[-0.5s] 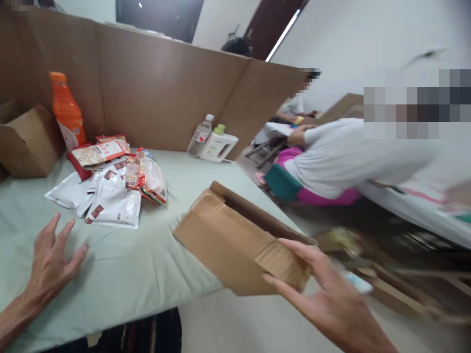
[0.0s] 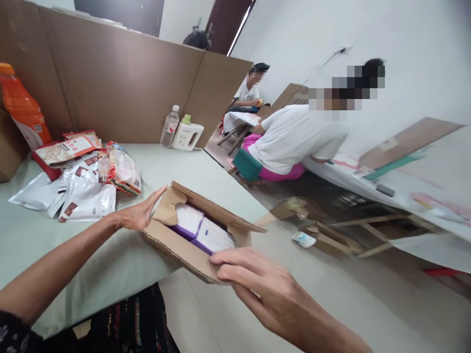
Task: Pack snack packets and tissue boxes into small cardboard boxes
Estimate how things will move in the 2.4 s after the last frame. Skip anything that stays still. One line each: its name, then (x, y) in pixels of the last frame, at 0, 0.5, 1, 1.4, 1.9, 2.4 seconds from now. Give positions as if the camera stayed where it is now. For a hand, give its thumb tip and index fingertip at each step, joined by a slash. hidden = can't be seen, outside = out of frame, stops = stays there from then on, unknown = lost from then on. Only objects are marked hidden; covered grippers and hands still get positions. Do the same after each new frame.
open small cardboard box: (200, 233) (163, 274) (110, 294) (115, 288) (136, 281) (114, 284)
purple and white tissue pack: (215, 238) (215, 238) (136, 291) (133, 287) (154, 227) (165, 197)
left hand: (167, 239)/(168, 186) (122, 295)/(121, 215) (75, 351)/(64, 252) (82, 335)/(55, 257) (90, 314)/(70, 242) (67, 330)/(49, 248)
right hand: (236, 266)/(219, 278) (192, 268)/(179, 259) (148, 307)/(126, 268) (149, 294)/(127, 275) unknown

